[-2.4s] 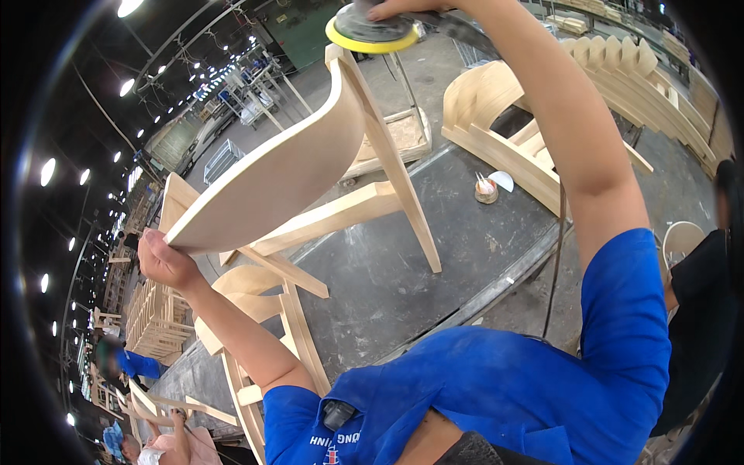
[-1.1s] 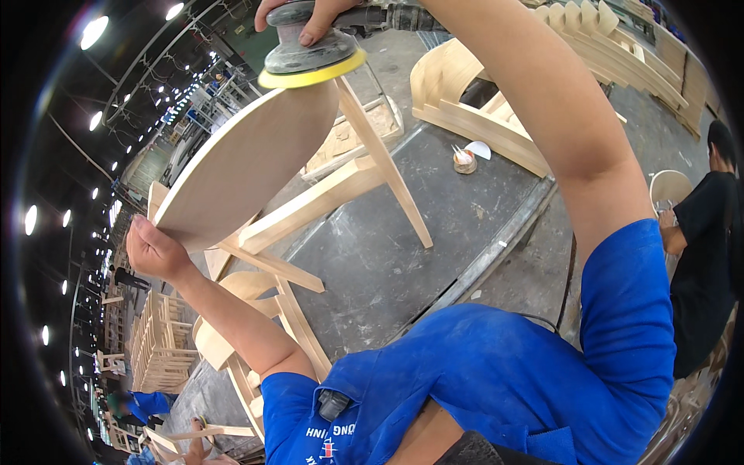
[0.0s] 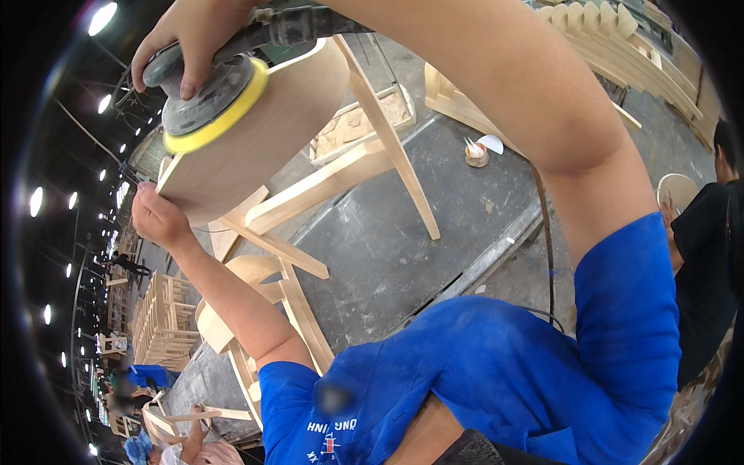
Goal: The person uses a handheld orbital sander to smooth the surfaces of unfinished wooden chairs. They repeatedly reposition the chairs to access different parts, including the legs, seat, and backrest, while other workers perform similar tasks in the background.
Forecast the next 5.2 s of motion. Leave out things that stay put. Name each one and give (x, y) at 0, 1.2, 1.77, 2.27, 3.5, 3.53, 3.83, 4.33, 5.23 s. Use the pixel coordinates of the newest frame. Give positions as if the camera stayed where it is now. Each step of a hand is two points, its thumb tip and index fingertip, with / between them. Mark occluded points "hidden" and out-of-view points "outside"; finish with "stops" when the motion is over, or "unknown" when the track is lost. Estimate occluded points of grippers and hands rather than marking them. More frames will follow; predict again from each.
orbital sander with yellow pad: (207, 99) (176, 125) (260, 57) (207, 101) (341, 38) (338, 39) (350, 25) (336, 34) (256, 74)
unfinished wooden chair frame with curved backrest: (265, 137) (262, 133) (252, 140) (260, 135) (257, 144) (257, 146) (260, 144) (257, 146) (243, 161)
left hand: (142, 185)/(157, 186) (144, 182)/(157, 182) (147, 174)/(160, 173) (147, 166)/(162, 165) (141, 201)/(156, 199) (140, 202)/(156, 201) (138, 207)/(155, 207) (140, 201)/(158, 205) (147, 186)/(164, 193)
right hand: (188, 99)/(142, 94) (152, 135)/(112, 110) (262, 52)/(214, 29) (189, 102)/(147, 91) (353, 32)/(316, 2) (350, 34)/(310, 5) (358, 28)/outside (348, 30)/(298, 2) (257, 72)/(214, 35)

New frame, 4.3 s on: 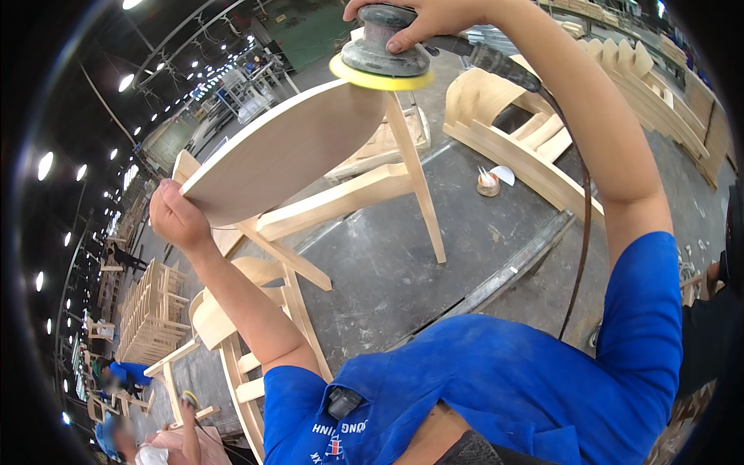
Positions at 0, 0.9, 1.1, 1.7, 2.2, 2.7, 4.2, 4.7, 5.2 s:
orbital sander with yellow pad: (384, 53) (281, 104) (336, 73) (283, 116) (389, 65) (223, 170) (184, 192) (360, 66) (431, 35)
unfinished wooden chair frame with curved backrest: (288, 149) (275, 161) (276, 158) (272, 159) (279, 152) (261, 165) (248, 181) (272, 154) (293, 159)
left hand: (163, 183)/(180, 190) (174, 168)/(189, 179) (174, 168)/(190, 182) (177, 162)/(192, 176) (176, 165)/(192, 177) (178, 162)/(192, 179) (123, 176)/(146, 134) (170, 158)/(185, 157) (154, 186)/(173, 192)
right hand: (397, 52)/(351, 16) (318, 77)/(276, 31) (370, 60)/(332, 12) (340, 83)/(293, 28) (400, 54)/outside (270, 127)/(225, 88) (224, 141)/(193, 105) (395, 60)/(345, 23) (439, 33)/outside

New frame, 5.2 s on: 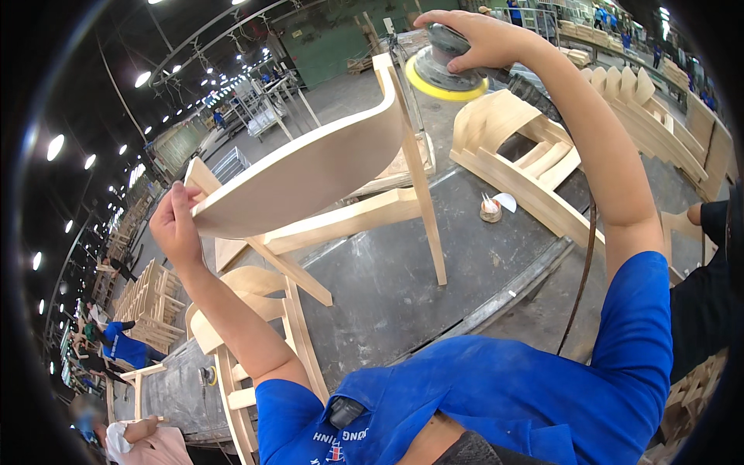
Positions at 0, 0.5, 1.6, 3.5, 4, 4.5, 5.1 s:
orbital sander with yellow pad: (448, 66) (385, 58) (502, 141) (484, 246) stops
unfinished wooden chair frame with curved backrest: (312, 172) (323, 208) (318, 221) (305, 161) (295, 166) (287, 197) (335, 254)
left hand: (176, 181)/(192, 191) (162, 236)/(181, 240) (162, 248)/(187, 242) (247, 191)/(224, 185) (245, 194)/(218, 193) (246, 226)/(202, 210) (277, 299)/(217, 268)
right hand: (454, 64)/(415, 25) (385, 60)/(339, 43) (509, 139)/(500, 111) unknown

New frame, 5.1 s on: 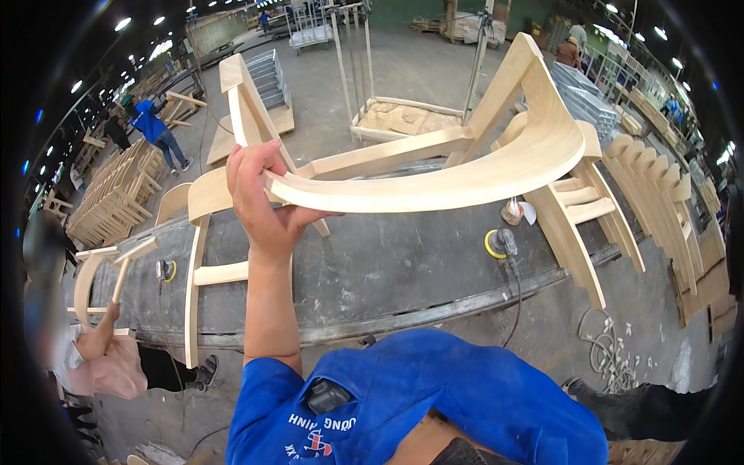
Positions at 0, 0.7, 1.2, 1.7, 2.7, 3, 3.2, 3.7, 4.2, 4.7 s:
unfinished wooden chair frame with curved backrest: (448, 188) (439, 214) (504, 232) (491, 264) (489, 89) (486, 62) (483, 50) (484, 45) (452, 45) (445, 30)
left hand: (344, 211)/(273, 142) (344, 237)/(277, 166) (449, 273)/(418, 229) (306, 201)/(243, 130) (360, 135)/(352, 116) (366, 112)/(347, 95) (369, 106)/(342, 85) (360, 213)/(321, 179) (432, 215)/(395, 180) (446, 223)/(443, 197)
right hand: (490, 353)/(486, 361) (479, 362)/(477, 363) (608, 284)/(632, 220) (602, 289)/(601, 234) (639, 87)/(609, 59) (624, 62)/(590, 39) (610, 50)/(586, 34) (607, 47)/(588, 33) (537, 43)/(538, 39) (520, 105)/(546, 73)

